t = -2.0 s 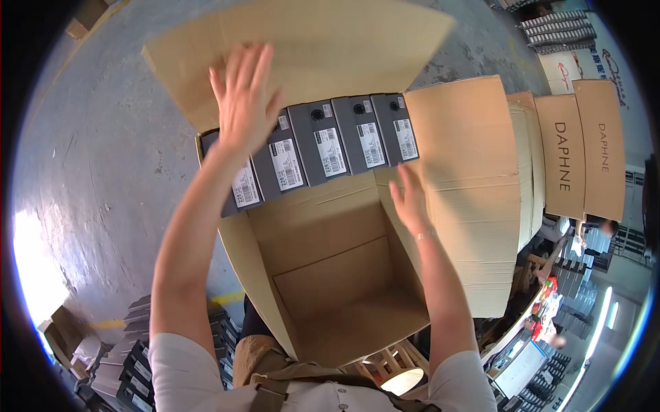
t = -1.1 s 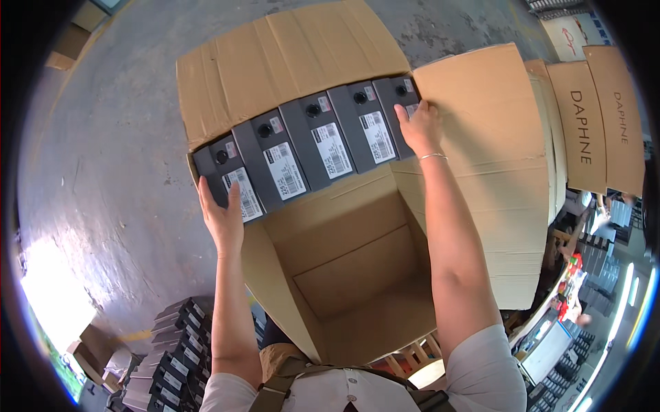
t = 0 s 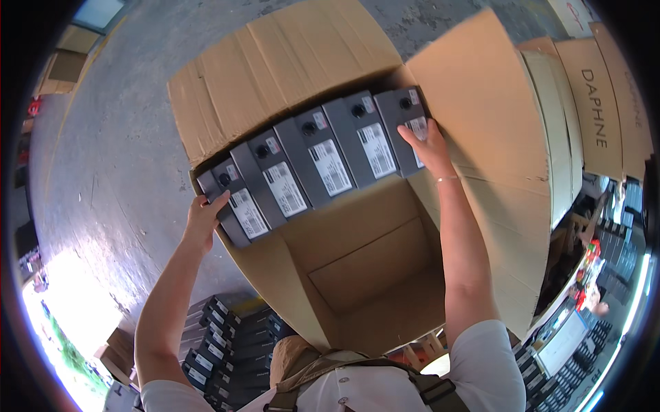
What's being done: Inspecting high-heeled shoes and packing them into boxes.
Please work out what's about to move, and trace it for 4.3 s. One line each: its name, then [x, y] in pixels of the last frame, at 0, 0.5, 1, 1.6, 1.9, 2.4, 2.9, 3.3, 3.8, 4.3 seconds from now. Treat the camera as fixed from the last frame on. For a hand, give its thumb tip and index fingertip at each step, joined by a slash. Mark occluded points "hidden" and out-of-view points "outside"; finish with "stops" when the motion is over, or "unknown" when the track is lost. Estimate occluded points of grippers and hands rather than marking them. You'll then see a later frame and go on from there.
stack of gray shoe boxes: [324, 160] [341, 208] [363, 267] [339, 282] [392, 347] outside [451, 411] [473, 394] outside [480, 408]
gray shoe box with hinged lid: [237, 204] [247, 234] [287, 245] [264, 288] outside outside outside [483, 411] outside outside
left hand: [232, 196]/[220, 193] [248, 221]/[235, 212] [279, 224]/[284, 223] [294, 206]/[289, 200] [414, 312]/[403, 264] unknown
right hand: [401, 129]/[416, 129] [420, 208]/[435, 198] [440, 283]/[438, 280] [445, 305]/[431, 297] [434, 379]/[428, 373] outside [452, 378]/[454, 374] [472, 340]/[472, 334] [446, 406]/[451, 397] outside

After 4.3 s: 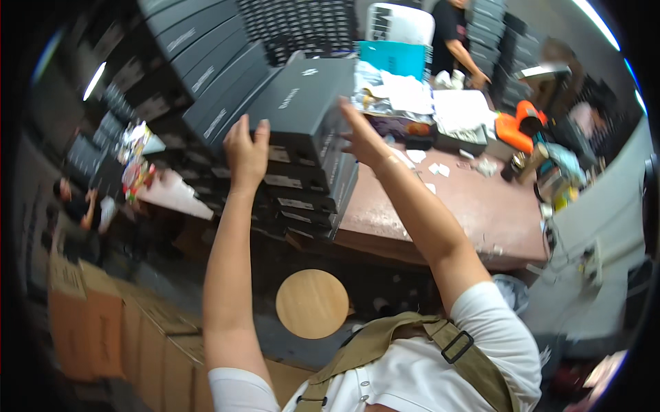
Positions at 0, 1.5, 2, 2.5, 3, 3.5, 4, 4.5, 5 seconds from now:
gray shoe box with hinged lid: [301, 108] [438, 195] [432, 187] [430, 190] stops
black patent high-heeled shoe: hidden hidden hidden hidden [414, 214] [420, 187] [420, 193] [421, 213] [439, 210]
white translucent shoe bag: hidden hidden hidden hidden [415, 206] [418, 183] [420, 189] [419, 198] [388, 190]
white striped wrapping paper: hidden hidden [433, 190] [434, 172] [400, 183] [423, 144] stops
left hand: [265, 123]/[245, 115] [412, 215]/[410, 220] [397, 191]/[386, 178] [438, 252]/[441, 247] [403, 216]/[394, 210] [391, 176]/[398, 178] [380, 174]/[395, 176] [395, 191]/[401, 190] [351, 166]/[356, 166]
right hand: [343, 101]/[344, 104] [459, 213]/[454, 220] [397, 222]/[396, 211] [418, 206]/[419, 203] [420, 231]/[422, 216] [426, 189]/[425, 177] [455, 181]/[443, 184] [440, 224]/[434, 232] [457, 216]/[454, 220]

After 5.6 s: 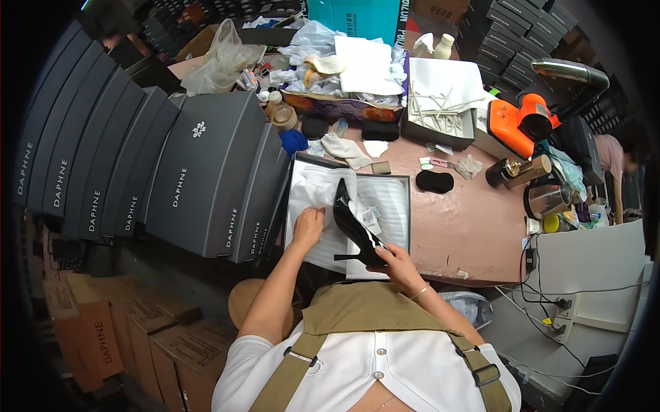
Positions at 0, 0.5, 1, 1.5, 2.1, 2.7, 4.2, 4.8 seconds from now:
black patent high-heeled shoe: [358, 229] [371, 223] [352, 216] [354, 236] [327, 252] [343, 263] [351, 244] [343, 291]
white shoe support stick: [379, 232] [378, 224] [364, 243] [344, 212] [385, 228] [376, 219] stops
left hand: [326, 213]/[321, 215] [327, 230]/[323, 211] [361, 219]/[341, 198] [324, 212]/[360, 213] [306, 238]/[336, 236] [317, 241]/[344, 239] [330, 196]/[339, 205] [335, 230]/[340, 234]
right hand: [377, 249]/[370, 251] [391, 261]/[393, 257] [364, 255]/[370, 256] [357, 217]/[353, 205] [386, 242]/[388, 235] [341, 251]/[341, 247] [365, 239]/[352, 232] [333, 262]/[340, 262]

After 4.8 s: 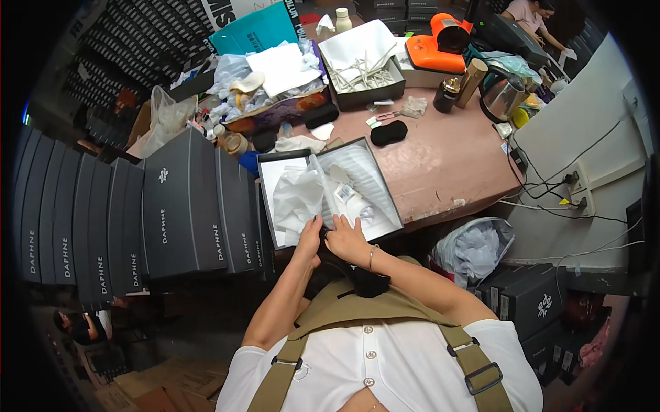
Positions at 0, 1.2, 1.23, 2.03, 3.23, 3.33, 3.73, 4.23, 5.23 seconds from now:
black patent high-heeled shoe: [351, 268] [378, 302] [378, 303] [373, 314] [389, 300] [391, 304] [379, 316] [393, 311] [422, 274]
left hand: [317, 215]/[324, 217] [357, 279]/[358, 274] [355, 279]/[356, 275] [346, 290]/[346, 288] [341, 270]/[357, 272] [343, 276]/[355, 278] [350, 285]/[359, 284] [357, 277]/[365, 275] [383, 289]/[414, 279]
right hand: [328, 245]/[335, 243] [368, 306]/[370, 298] [366, 306]/[368, 299] [362, 311]/[365, 306] [372, 306]/[366, 298] [363, 302]/[364, 293] [370, 308]/[372, 302] [374, 305]/[377, 299] [419, 285]/[426, 251]

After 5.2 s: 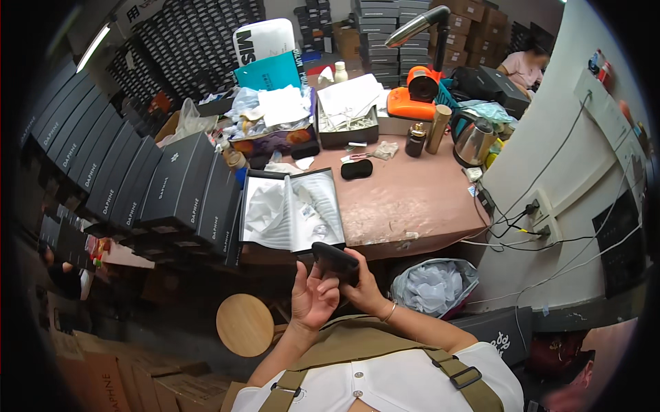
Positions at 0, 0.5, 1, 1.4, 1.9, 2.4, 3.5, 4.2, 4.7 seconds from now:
black patent high-heeled shoe: [335, 266] [342, 284] [327, 302] [340, 322] [343, 337] [334, 312] [338, 305] [339, 306] [339, 298]
left hand: [294, 264]/[320, 261] [315, 280]/[342, 282] [288, 308]/[331, 301] [308, 346]/[363, 338] [313, 367]/[374, 367] [308, 304]/[334, 340] [338, 294]/[334, 274] [350, 292]/[348, 261] [344, 279]/[342, 247]
right hand: [338, 283]/[345, 250] [367, 290]/[326, 265] [342, 304]/[314, 282] [367, 336]/[327, 310] [375, 355]/[328, 326] [356, 301]/[324, 293] [343, 259]/[326, 275] [353, 255]/[335, 270] [351, 250]/[335, 263]

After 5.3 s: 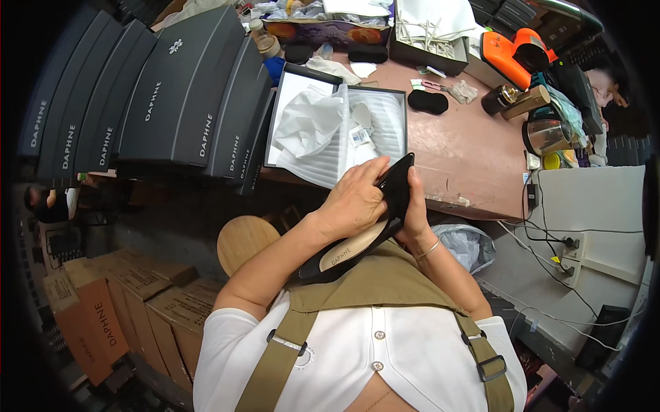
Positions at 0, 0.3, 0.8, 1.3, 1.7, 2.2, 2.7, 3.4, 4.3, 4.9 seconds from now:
black patent high-heeled shoe: [366, 229] [337, 196] [339, 138] [352, 150] [348, 149] [314, 120] [313, 125] [353, 133] [330, 105] [336, 114]
black oval sponge: [428, 101] [428, 101] [428, 101] [428, 101] [428, 101] [428, 101] [428, 101] [428, 101] [367, 133] [391, 133]
left hand: [388, 196]/[392, 171] [347, 174]/[345, 167] [310, 144]/[324, 143] [320, 146]/[348, 156] [322, 147]/[351, 152] [301, 137]/[317, 136] [292, 138]/[321, 143] [347, 129]/[365, 137] [324, 99]/[350, 105] [315, 123]/[353, 132]
right hand: [413, 165]/[379, 169] [375, 129]/[350, 141] [363, 80]/[347, 97] [364, 100]/[349, 122] [374, 102]/[356, 122] [351, 123]/[345, 127] [359, 122]/[343, 129] [401, 111]/[397, 103] [387, 155]/[377, 135] [398, 150]/[396, 124]

